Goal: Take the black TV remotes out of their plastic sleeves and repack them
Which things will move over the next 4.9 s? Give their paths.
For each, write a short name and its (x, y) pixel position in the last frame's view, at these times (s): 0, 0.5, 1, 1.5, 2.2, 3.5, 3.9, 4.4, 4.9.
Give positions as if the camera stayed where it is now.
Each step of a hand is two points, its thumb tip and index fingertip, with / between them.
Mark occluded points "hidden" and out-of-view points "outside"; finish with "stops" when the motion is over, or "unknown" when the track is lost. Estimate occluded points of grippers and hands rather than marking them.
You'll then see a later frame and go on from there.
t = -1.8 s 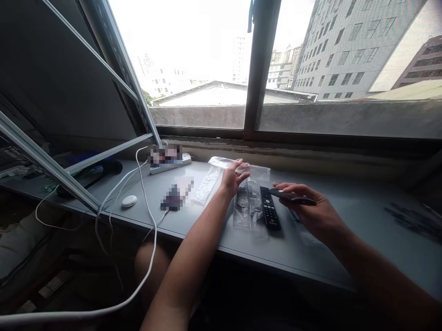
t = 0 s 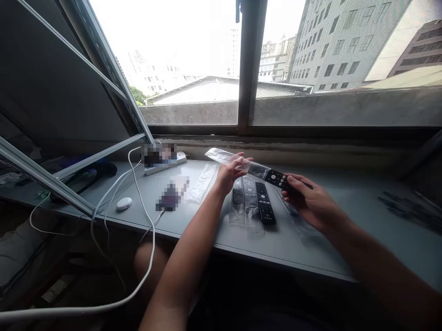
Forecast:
black TV remote: (276, 178) (273, 177) (264, 172) (261, 171) (258, 173) (259, 176) (257, 175) (247, 169) (245, 169)
left hand: (243, 158)/(244, 154) (256, 163)/(257, 160) (251, 159)/(248, 160) (256, 163)/(252, 162) (265, 176)/(264, 167) (246, 155)/(248, 154) (248, 157)/(255, 159) (238, 154)/(244, 155) (239, 154)/(244, 155)
right hand: (285, 177)/(285, 177) (284, 177)/(284, 177) (282, 178)/(282, 178) (280, 181)/(282, 180) (275, 186)/(275, 182) (273, 188)/(276, 185) (273, 188)/(274, 184) (278, 184)/(271, 179) (281, 182)/(272, 178)

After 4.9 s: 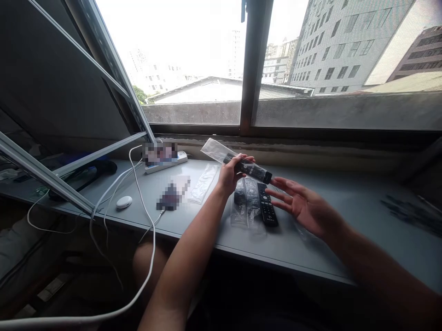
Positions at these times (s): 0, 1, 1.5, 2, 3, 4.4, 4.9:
black TV remote: (249, 169) (248, 167) (245, 165) (241, 165) (233, 160) (258, 167) (272, 174)
clear plastic sleeve: (234, 160) (244, 163) (246, 165) (246, 168) (241, 164) (265, 171) (284, 181)
left hand: (243, 154)/(247, 156) (261, 165)/(261, 166) (260, 163)/(259, 162) (242, 156)/(247, 156) (246, 156)/(250, 152) (245, 157)/(239, 154) (257, 161)/(254, 152)
right hand: (285, 183)/(276, 178) (290, 183)/(269, 181) (288, 181)/(274, 182) (288, 181)/(272, 182) (294, 176)/(275, 177) (292, 178)/(296, 174) (287, 180)/(271, 180)

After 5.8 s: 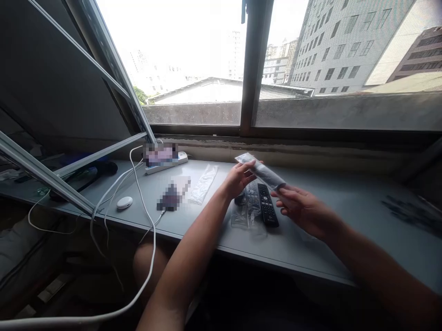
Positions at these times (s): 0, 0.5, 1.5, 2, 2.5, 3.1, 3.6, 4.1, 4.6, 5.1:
black TV remote: (264, 173) (263, 166) (252, 172) (264, 185) (256, 176) (256, 178) (278, 184) (281, 193) (279, 197) (279, 196)
clear plastic sleeve: (268, 176) (270, 170) (259, 179) (268, 191) (261, 180) (261, 183) (282, 192) (284, 201) (282, 204) (282, 204)
left hand: (256, 160)/(256, 159) (253, 158)/(249, 157) (250, 157)/(244, 158) (262, 165)/(253, 155) (250, 158)/(240, 154) (247, 157)/(242, 154) (261, 163)/(257, 156) (263, 178)/(263, 174) (266, 189)/(264, 184) (262, 187)/(263, 184)
right hand: (277, 190)/(274, 186) (286, 186)/(276, 177) (279, 190)/(279, 176) (270, 197)/(267, 178) (272, 197)/(264, 186) (290, 180)/(286, 177) (280, 185)/(278, 173) (275, 195)/(272, 188) (273, 200)/(272, 189) (273, 199)/(272, 193)

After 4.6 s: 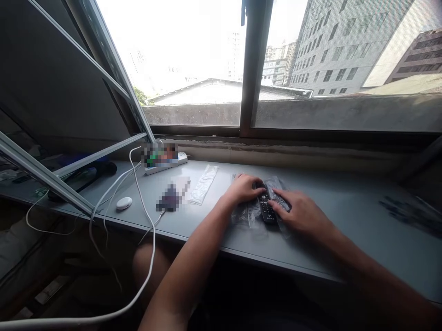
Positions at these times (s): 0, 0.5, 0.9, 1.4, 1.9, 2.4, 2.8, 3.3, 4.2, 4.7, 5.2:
clear plastic sleeve: (202, 185) (202, 185) (202, 185) (201, 188) (244, 160) (271, 175) (263, 182) (261, 186) (262, 175) (260, 179) (253, 171)
left hand: (265, 190)/(264, 185) (262, 187)/(263, 185) (258, 175)/(257, 176) (219, 178)/(217, 176) (244, 167)/(242, 149) (268, 178)/(269, 160) (264, 172)/(263, 161) (262, 168)/(267, 167) (254, 159)/(261, 171) (265, 171)/(269, 174) (259, 165)/(257, 168)
right hand: (272, 200)/(271, 189) (273, 199)/(271, 193) (272, 198)/(271, 191) (272, 200)/(268, 192) (271, 201)/(267, 193) (266, 208)/(257, 198) (272, 199)/(269, 192) (272, 199)/(271, 195) (277, 194)/(274, 178) (277, 196)/(269, 184) (277, 196)/(272, 181)

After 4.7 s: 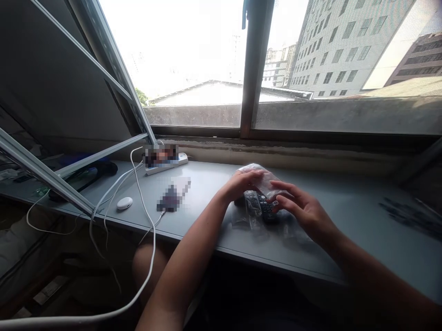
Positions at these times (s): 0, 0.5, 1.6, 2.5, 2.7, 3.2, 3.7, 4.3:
clear plastic sleeve: (261, 179) (254, 171) (262, 178) (259, 177) (259, 177) (259, 179) (257, 180) (259, 176)
left hand: (266, 172)/(269, 175) (260, 166)/(257, 169) (256, 159)/(263, 171) (247, 161)/(252, 161) (246, 161)/(250, 160) (245, 160)/(247, 158) (240, 158)/(240, 156) (257, 165)/(261, 161)
right hand: (277, 197)/(270, 185) (277, 197)/(273, 182) (273, 200)/(266, 189) (268, 205)/(263, 187) (268, 207)/(261, 190) (267, 210)/(261, 189) (266, 212)/(259, 192) (267, 209)/(261, 185)

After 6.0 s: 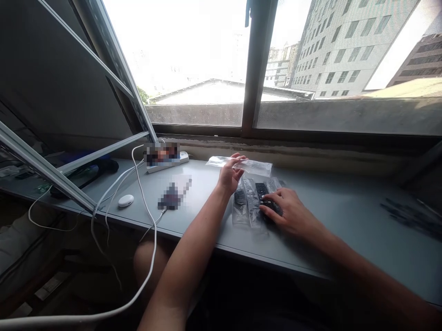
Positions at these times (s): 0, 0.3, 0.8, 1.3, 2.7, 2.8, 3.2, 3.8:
black TV remote: (267, 200) (266, 201) (269, 196) (291, 173) (287, 180) (288, 178) (291, 182) (291, 181)
right hand: (261, 206)/(261, 200) (257, 205)/(258, 201) (262, 192)/(266, 197) (290, 174)/(294, 166) (291, 174)/(282, 176) (290, 175)/(280, 176) stops

